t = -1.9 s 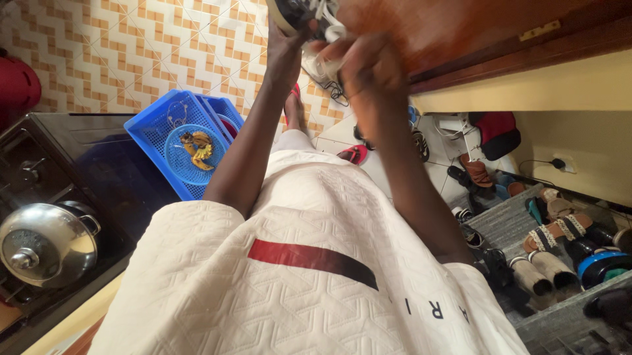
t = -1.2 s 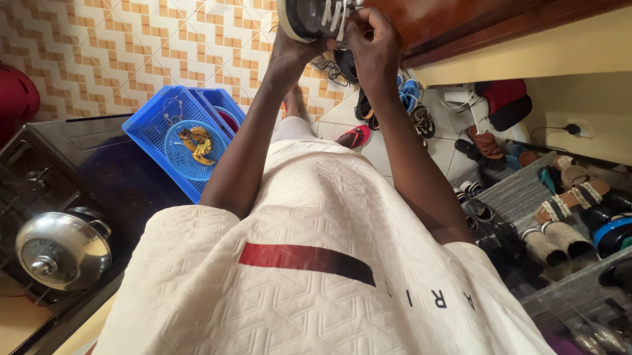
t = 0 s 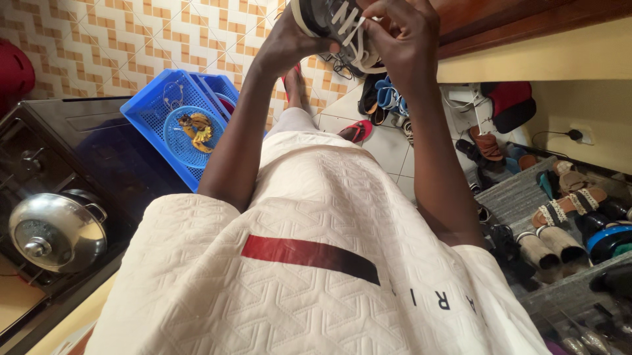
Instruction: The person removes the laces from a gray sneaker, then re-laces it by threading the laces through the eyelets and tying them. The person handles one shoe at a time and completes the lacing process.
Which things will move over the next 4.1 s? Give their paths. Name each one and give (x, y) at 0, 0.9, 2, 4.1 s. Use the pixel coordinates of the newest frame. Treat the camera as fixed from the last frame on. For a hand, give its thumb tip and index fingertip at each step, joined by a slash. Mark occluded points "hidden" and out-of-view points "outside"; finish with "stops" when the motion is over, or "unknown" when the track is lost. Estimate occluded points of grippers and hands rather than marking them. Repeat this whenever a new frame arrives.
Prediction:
gray sneaker with white sole: (338, 26) (336, 17) (337, 10) outside
white shoelace: (351, 25) (356, 16) (357, 8) (379, 33)
left hand: (338, 50)/(334, 14) (334, 45)/(334, 12) (333, 31)/(325, 0) outside
right hand: (365, 23)/(367, 17) (364, 34)/(364, 37) (381, 33)/(385, 28) (467, 124)/(465, 127)

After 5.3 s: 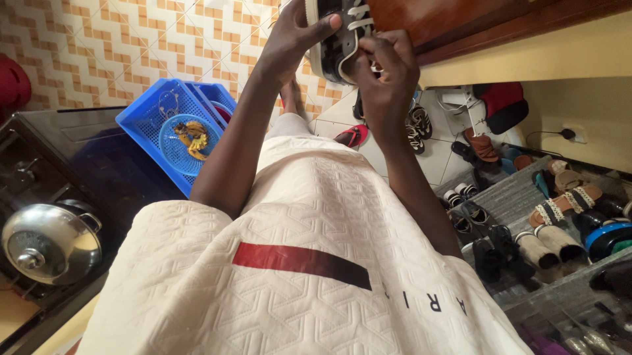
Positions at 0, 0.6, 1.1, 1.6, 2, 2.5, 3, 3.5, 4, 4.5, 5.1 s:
gray sneaker with white sole: (340, 30) (346, 25) (344, 29) (339, 20) outside outside outside (343, 22) (371, 36) (381, 22) (358, 32)
white shoelace: (361, 24) (367, 17) (362, 21) (362, 14) (347, 7) (323, 56) (320, 26) (347, 11) (368, 41) (383, 18) (358, 32)
left hand: (337, 25)/(335, 0) (346, 28)/outside (346, 36)/outside (344, 27)/outside (329, 10)/outside outside outside outside (357, 24)/outside (314, 16)/(317, 29) (330, 22)/(363, 28)
right hand: (359, 54)/(360, 45) (358, 50)/(363, 45) (357, 52)/(359, 49) (362, 47)/(366, 28) (349, 58)/(349, 57) (367, 154)/(365, 151) (388, 103)/(386, 100) (413, 25)/(409, 13) (402, 28)/(376, 13) (420, 16)/(394, 3) (390, 23)/(369, 13)

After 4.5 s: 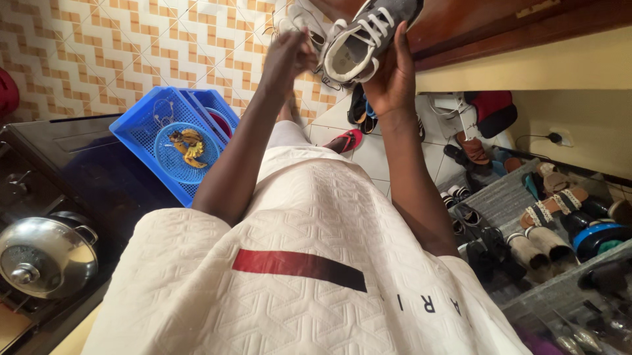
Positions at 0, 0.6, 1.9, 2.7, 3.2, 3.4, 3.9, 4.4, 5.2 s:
gray sneaker with white sole: (369, 34) (348, 44) (347, 51) (348, 51) (345, 49) (344, 46) (354, 51) (393, 67) (400, 37)
white shoelace: (371, 30) (348, 44) (345, 55) (348, 59) (344, 61) (344, 58) (358, 62) (395, 73) (412, 41)
left hand: (305, 28)/(308, 40) (320, 34)/(352, 39) (320, 35)/(340, 46) (327, 34)/(336, 38) (323, 30)/(333, 47) (319, 28)/(336, 41) (329, 30)/(347, 49) (371, 47)/(392, 59) (387, 9)/(408, 28)
right hand: (406, 29)/(381, 16) (378, 35)/(357, 25) (358, 59)/(356, 55) (354, 77)/(361, 77) (347, 81)/(354, 80) (346, 75)/(353, 74) (378, 67)/(378, 65) (405, 99)/(405, 91) (423, 62)/(411, 65)

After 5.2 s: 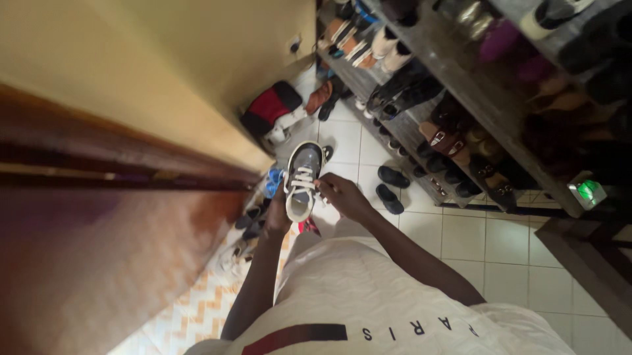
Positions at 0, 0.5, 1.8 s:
gray sneaker with white sole: (302, 181) (307, 174) (349, 148)
white shoelace: (303, 181) (309, 174) (352, 144)
left hand: (283, 178)/(302, 174) (290, 168)/(309, 171) (335, 141)/(328, 123)
right hand: (317, 185)/(317, 189) (323, 179)/(322, 184) (352, 177)/(355, 161)

